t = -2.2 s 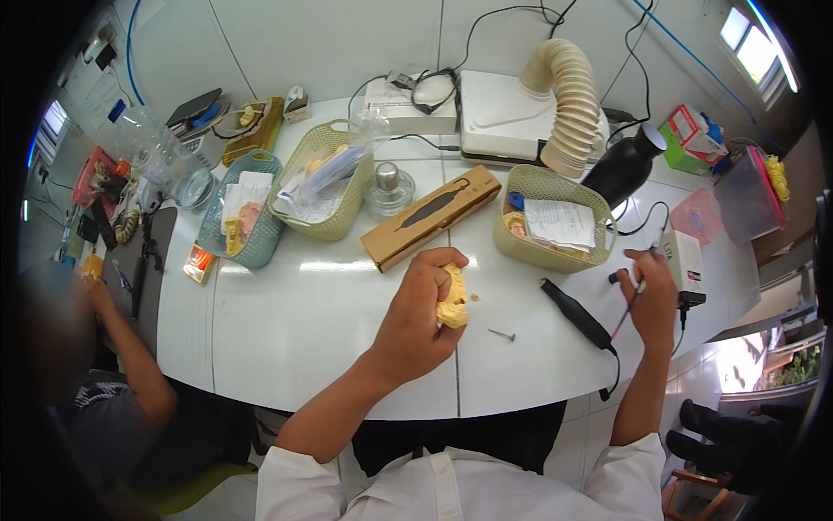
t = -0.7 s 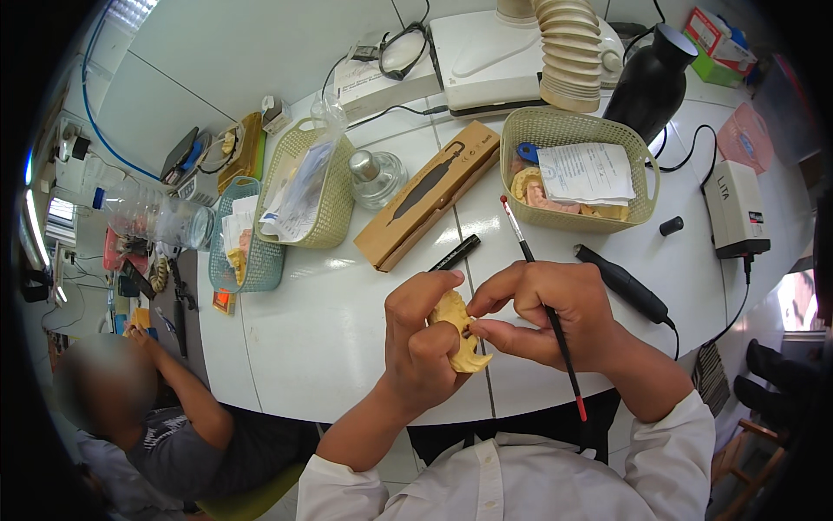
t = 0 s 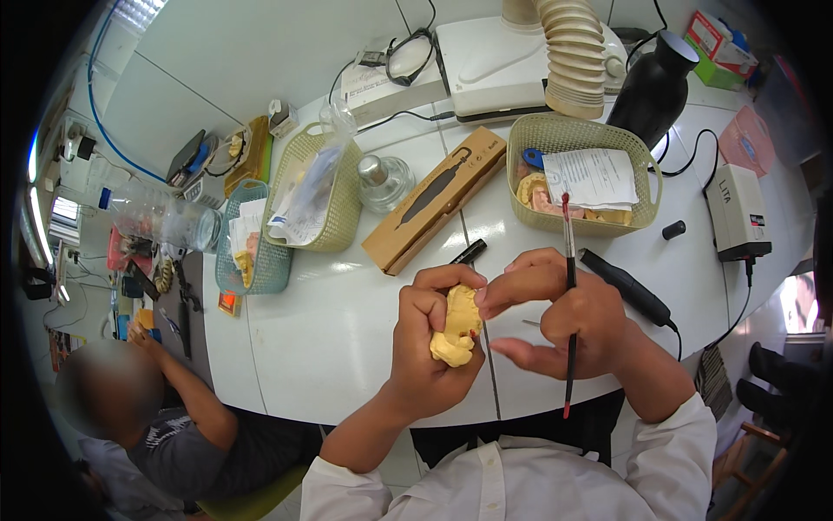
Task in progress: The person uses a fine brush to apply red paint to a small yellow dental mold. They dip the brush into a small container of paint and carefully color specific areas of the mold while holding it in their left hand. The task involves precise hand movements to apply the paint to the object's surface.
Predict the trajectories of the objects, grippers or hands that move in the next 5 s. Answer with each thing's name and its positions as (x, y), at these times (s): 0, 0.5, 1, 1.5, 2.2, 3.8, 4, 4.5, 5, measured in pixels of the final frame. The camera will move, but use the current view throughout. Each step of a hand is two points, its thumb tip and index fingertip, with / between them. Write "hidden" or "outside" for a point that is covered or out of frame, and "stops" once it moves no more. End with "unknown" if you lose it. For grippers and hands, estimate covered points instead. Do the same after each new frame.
yellow dental mold: (457, 326) (464, 341) (456, 305) (452, 294) (453, 326) (378, 248) (375, 244) (376, 242) (383, 235)
fine black brush with red end: (571, 303) (559, 311) (595, 285) (599, 272) (593, 299) (693, 356) (715, 375) (720, 354) (657, 366)
left hand: (474, 337)/(446, 319) (474, 367)/(464, 320) (490, 329)/(462, 293) (474, 335)/(429, 278) (479, 317)/(443, 332) (401, 249)/(368, 218) (391, 242)/(370, 217) (388, 243)/(369, 216) (403, 246)/(374, 186)
right hand: (499, 350)/(536, 338) (498, 389)/(539, 357) (577, 276)/(516, 262) (528, 297)/(517, 278) (517, 326)/(540, 308) (641, 382)/(644, 359) (686, 415)/(678, 381) (705, 364)/(691, 349) (634, 375)/(632, 358)

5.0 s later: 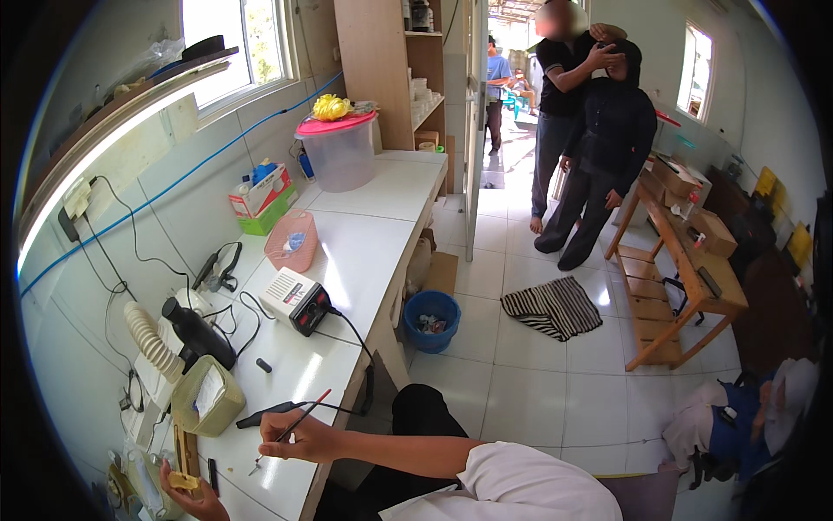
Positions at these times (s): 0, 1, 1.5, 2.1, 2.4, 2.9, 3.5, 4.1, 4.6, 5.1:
yellow dental mold: (184, 482) (204, 476) stops
fine black brush with red end: (292, 429) (205, 424) (213, 433) (216, 437) (217, 438) (219, 437) stops
left hand: (198, 483)/(160, 461) (224, 477)/(186, 464) (223, 476)/(188, 471) (219, 471)/(191, 470) (221, 476)/(197, 471) stops
right hand: (262, 446)/(275, 440) (200, 448)/(201, 440) (210, 461)/(207, 449) (214, 467)/(207, 453) (214, 470)/(211, 458) stops

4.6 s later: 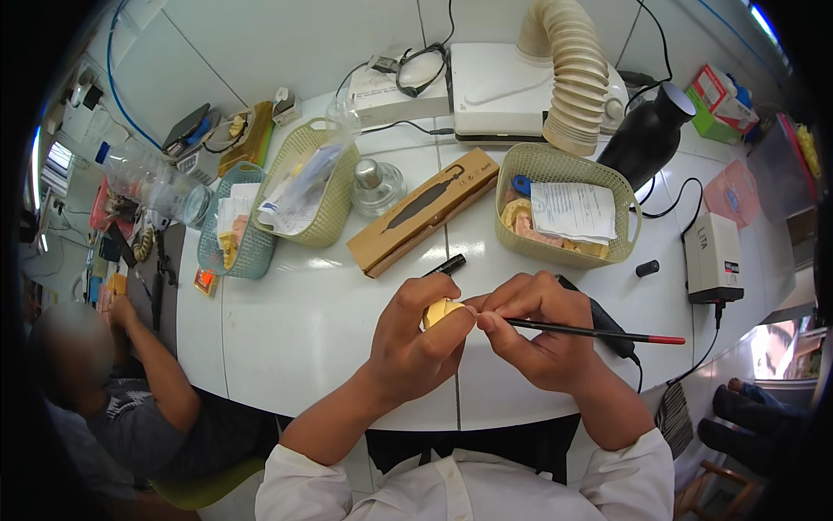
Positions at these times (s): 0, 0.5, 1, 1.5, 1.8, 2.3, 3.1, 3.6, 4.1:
yellow dental mold: (442, 313) (441, 313) (441, 327) (446, 331) (445, 330) (437, 321) (421, 356) (431, 341) (401, 293)
fine black brush with red end: (578, 331) (581, 325) (581, 318) (578, 317) (575, 317) (583, 306) (592, 343) (577, 340) (622, 286)
left hand: (467, 315)/(473, 311) (461, 314)/(468, 310) (459, 327)/(444, 312) (462, 330)/(452, 316) (470, 329)/(452, 315) (460, 338)/(436, 294) (460, 356)/(435, 365) (465, 346)/(464, 352) (423, 314)/(397, 266)
right hand: (481, 328)/(496, 316) (482, 326)/(497, 317) (496, 332)/(515, 314) (498, 340)/(510, 322) (495, 339)/(507, 321) (507, 326)/(525, 308) (522, 363)/(534, 344) (493, 357)/(510, 340) (553, 292)/(564, 276)

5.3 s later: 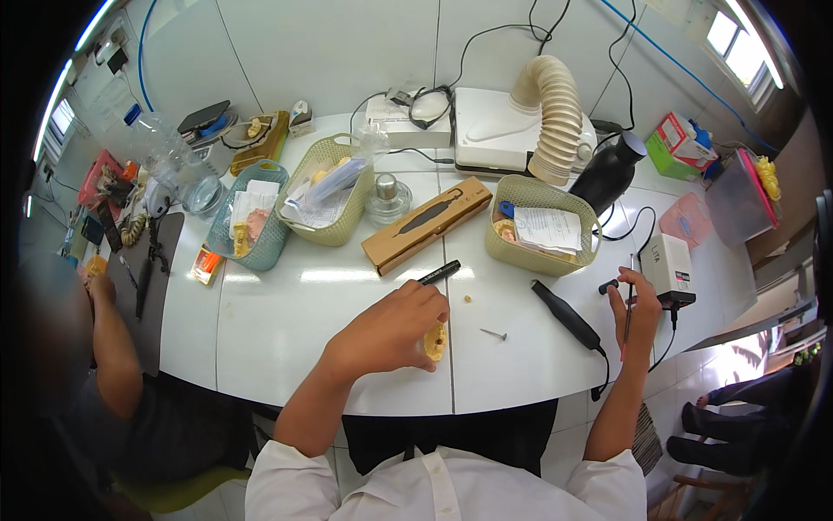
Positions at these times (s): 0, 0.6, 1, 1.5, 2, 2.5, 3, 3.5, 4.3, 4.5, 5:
fine black brush with red end: (629, 306) (618, 337) (604, 278) (575, 320) (559, 344) (549, 353) (564, 357) (569, 335) (568, 371) (573, 368) (611, 388)
black and red paint tube: (436, 275) (436, 275) (449, 250) (470, 292) (473, 299) (475, 296) (469, 284) (478, 299) (473, 284) (467, 286) (444, 267)
left hand: (431, 367)/(442, 323) (428, 288)/(427, 266) (445, 269)/(445, 249) (467, 300)/(474, 275) (469, 300)/(467, 289) (464, 296)/(468, 286) (458, 288)/(459, 280) (467, 299)/(469, 293) (484, 302)/(472, 279) (486, 303)/(470, 268) (442, 281)/(437, 268)
right hand: (616, 289)/(623, 279) (600, 304)/(601, 295) (551, 277)/(559, 260) (515, 317)/(548, 297) (502, 323)/(535, 309) (499, 323)/(530, 323) (509, 338)/(538, 332) (517, 322)/(553, 315) (515, 343)/(539, 354) (511, 350)/(540, 357) (564, 383)/(594, 381)

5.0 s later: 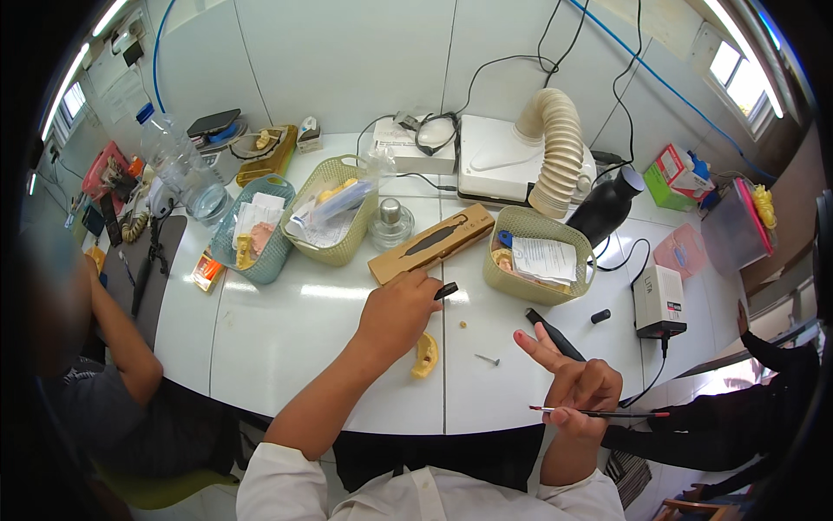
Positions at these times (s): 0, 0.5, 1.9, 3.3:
yellow dental mold: (426, 356) (426, 356) (420, 374) (452, 340)
fine black brush with red end: (599, 413) (563, 428) (571, 456) (549, 334)
left hand: (439, 305)/(434, 292) (434, 309)/(430, 287) (443, 398)/(423, 346) (460, 342)/(459, 331)
right hand: (554, 407)/(583, 406) (515, 410)/(536, 415) (548, 453)/(548, 451) (487, 351)/(504, 343)

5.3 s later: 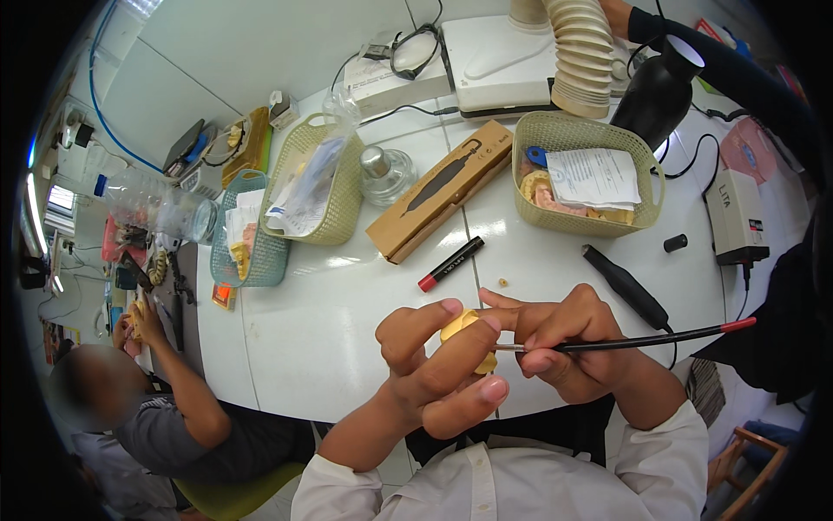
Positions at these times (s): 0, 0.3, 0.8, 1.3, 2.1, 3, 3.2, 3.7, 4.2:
yellow dental mold: (469, 339) (468, 339) (472, 340) (472, 342) (472, 349) (477, 334) (483, 327) (481, 317) (462, 354)
fine black brush with red end: (622, 343) (623, 350) (631, 338) (631, 337) (634, 336) (709, 289) (699, 332) (715, 361) (713, 378)
left hand: (506, 347)/(498, 378) (501, 347)/(498, 374) (508, 359)/(504, 380) (507, 356)/(504, 381) (512, 343)/(498, 395) (492, 413)/(455, 274) (491, 395)/(474, 264) (504, 325)/(495, 296) (487, 347)/(470, 385)
right hand: (514, 362)/(530, 373) (505, 357)/(523, 364) (511, 359)/(521, 343) (515, 360)/(523, 347) (512, 357)/(520, 345) (713, 276)/(680, 261) (670, 339)/(680, 319) (690, 335)/(709, 342) (683, 359)/(709, 359)

